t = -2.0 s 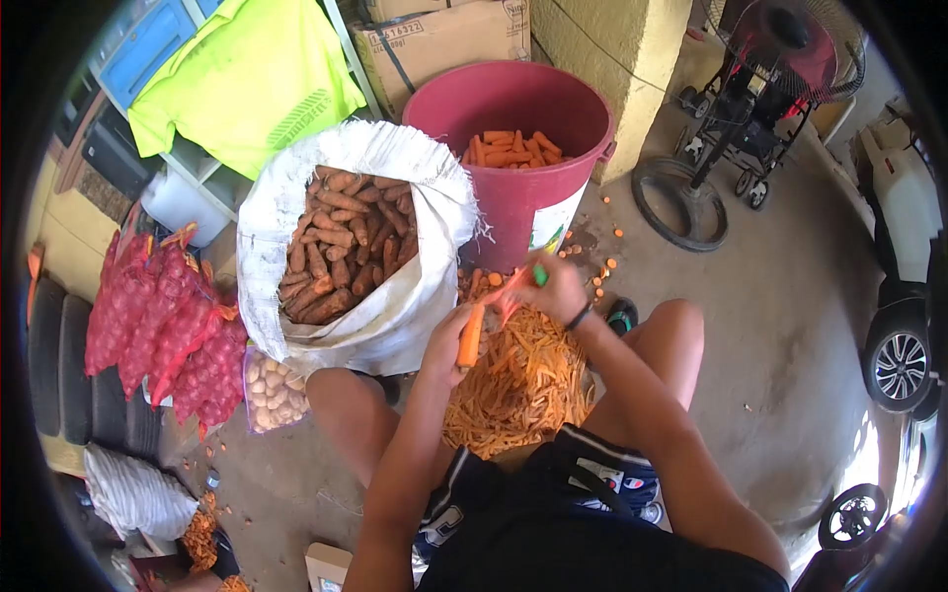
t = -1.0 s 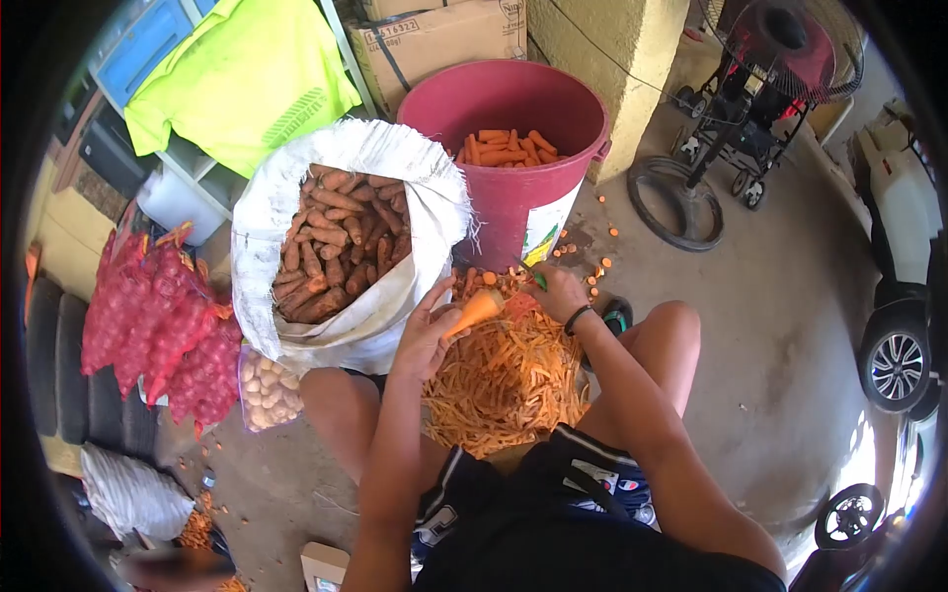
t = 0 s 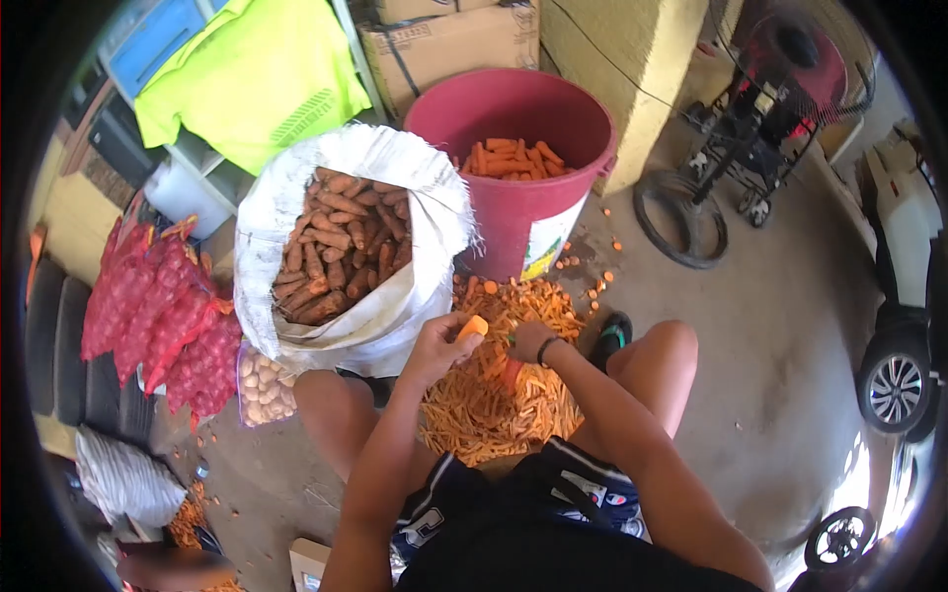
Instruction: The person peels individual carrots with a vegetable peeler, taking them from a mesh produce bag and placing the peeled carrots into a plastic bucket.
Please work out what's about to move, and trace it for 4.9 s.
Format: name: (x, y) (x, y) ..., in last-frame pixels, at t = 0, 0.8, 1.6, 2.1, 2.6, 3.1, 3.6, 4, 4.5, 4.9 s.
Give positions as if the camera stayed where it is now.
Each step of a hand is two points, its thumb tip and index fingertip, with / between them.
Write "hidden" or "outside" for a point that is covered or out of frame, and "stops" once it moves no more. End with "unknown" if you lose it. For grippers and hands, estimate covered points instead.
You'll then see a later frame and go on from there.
orange Y-shaped peeler: (511, 373) (509, 374) (498, 356) (482, 339) (507, 371) (516, 334) (487, 335) (486, 346) (530, 364) (503, 316)
green-handled knife: (508, 339) (498, 340) (499, 320) (496, 305) (499, 333) (523, 297) (487, 311) (476, 318) (504, 300) (531, 283)
short thick carrot: hidden hidden (384, 274) (462, 294) (454, 316) (442, 300) (457, 302) (460, 307) (453, 309) (450, 343)
left hand: (480, 336)/(481, 332) (357, 298)/(341, 289) (377, 262)/(387, 251) (476, 297)/(467, 288) (457, 301)/(454, 290) (442, 316)/(445, 294) (471, 319)/(453, 296) (475, 324)/(470, 313) (463, 324)/(452, 306) (440, 302)/(453, 309)
right hand: (512, 353)/(526, 353) (499, 359)/(500, 343) (495, 333)/(498, 316) (488, 309)/(494, 298) (502, 356)/(509, 337) (516, 314)/(523, 288) (494, 316)/(498, 295) (489, 319)/(491, 300) (528, 346)/(541, 332) (507, 313)/(520, 286)

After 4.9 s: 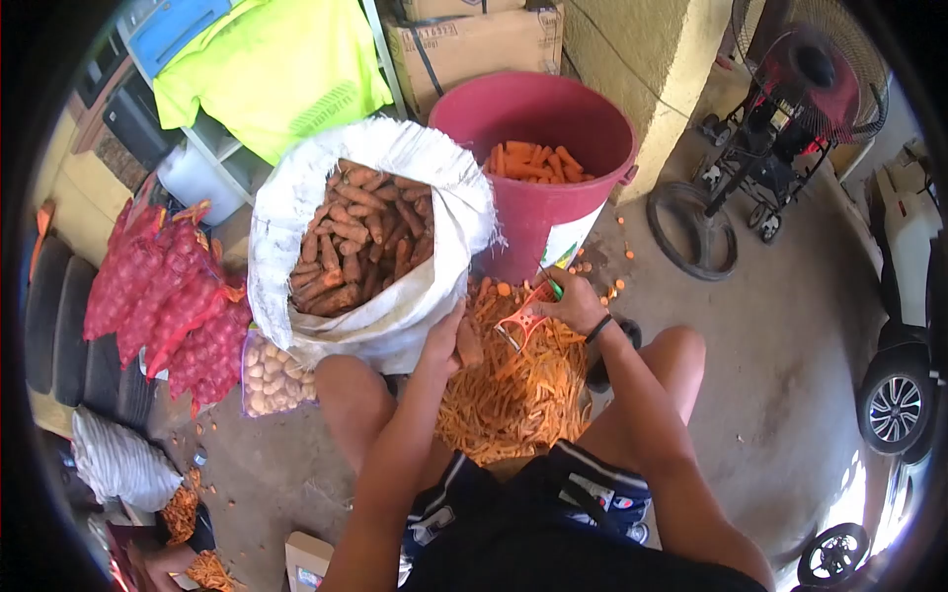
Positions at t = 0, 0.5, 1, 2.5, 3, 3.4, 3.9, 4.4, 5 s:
orange Y-shaped peeler: (523, 317) (512, 321) (525, 280) (520, 286) (489, 323) (498, 313) (531, 280) (503, 324) (533, 283)
green-handled knife: (552, 286) (544, 293) (565, 258) (559, 268) (524, 300) (537, 288) (573, 262) (541, 298) (571, 265)
left hand: (460, 300)/(471, 308) (462, 299)/(474, 299) (473, 308)/(490, 310) (469, 301)/(488, 308) (471, 299)/(491, 306) (469, 304)/(489, 311) (472, 305)/(492, 312) (473, 298)/(492, 305) (476, 306)/(496, 318)
right hand: (527, 314)/(540, 287) (517, 317)/(531, 284) (530, 281)/(547, 253) (524, 286)/(544, 257) (496, 318)/(514, 286) (507, 311)/(524, 275) (540, 277)/(561, 253) (512, 317)/(528, 281) (534, 289)/(555, 261)

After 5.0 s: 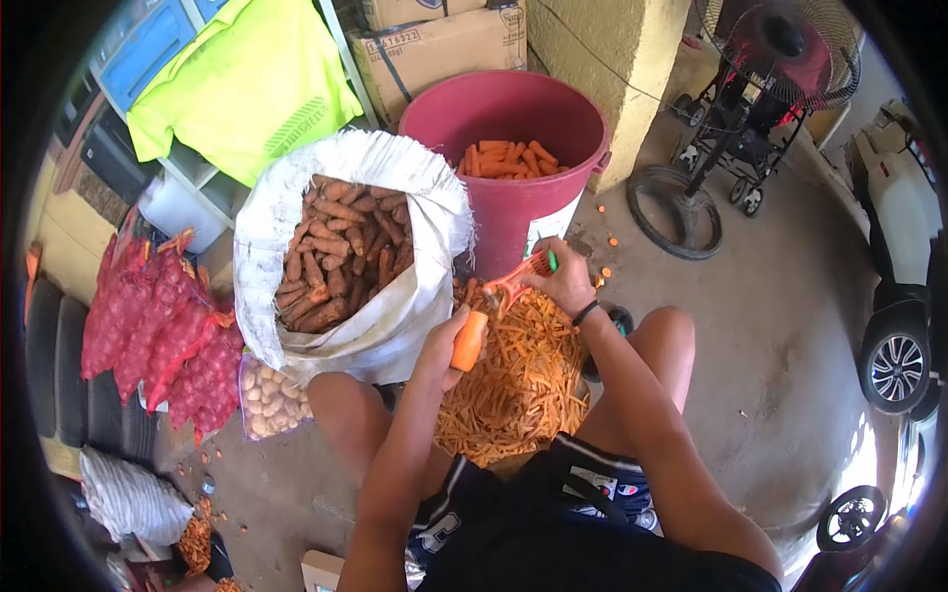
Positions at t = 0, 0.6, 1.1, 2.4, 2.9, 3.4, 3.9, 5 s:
orange Y-shaped peeler: (514, 280) (498, 302) (517, 315) (535, 390) (520, 382) (512, 388) (509, 315) (504, 331)
green-handled knife: (551, 258) (532, 276) (529, 291) hidden (514, 356) (507, 354) (508, 285) (521, 296)
short thick carrot: (470, 340) (469, 344) (488, 336) (479, 331) (530, 113) hidden hidden hidden
long slender carrot: hidden hidden hidden hidden hidden (317, 289) (419, 295) (454, 319)
left hand: (460, 308)/(481, 318) (460, 310)/(482, 320) (502, 347)/(495, 313) (493, 326)/(489, 333) (399, 239)/(388, 220) (340, 292)/(328, 273) (417, 291)/(424, 279) (443, 298)/(450, 286)
right hand: (516, 286)/(535, 256) (505, 300)/(522, 268) (520, 303)/(524, 285) (535, 370)/(551, 367) (520, 368)/(519, 353) (515, 373)/(513, 358) (510, 298)/(506, 284) (506, 334)/(507, 299)

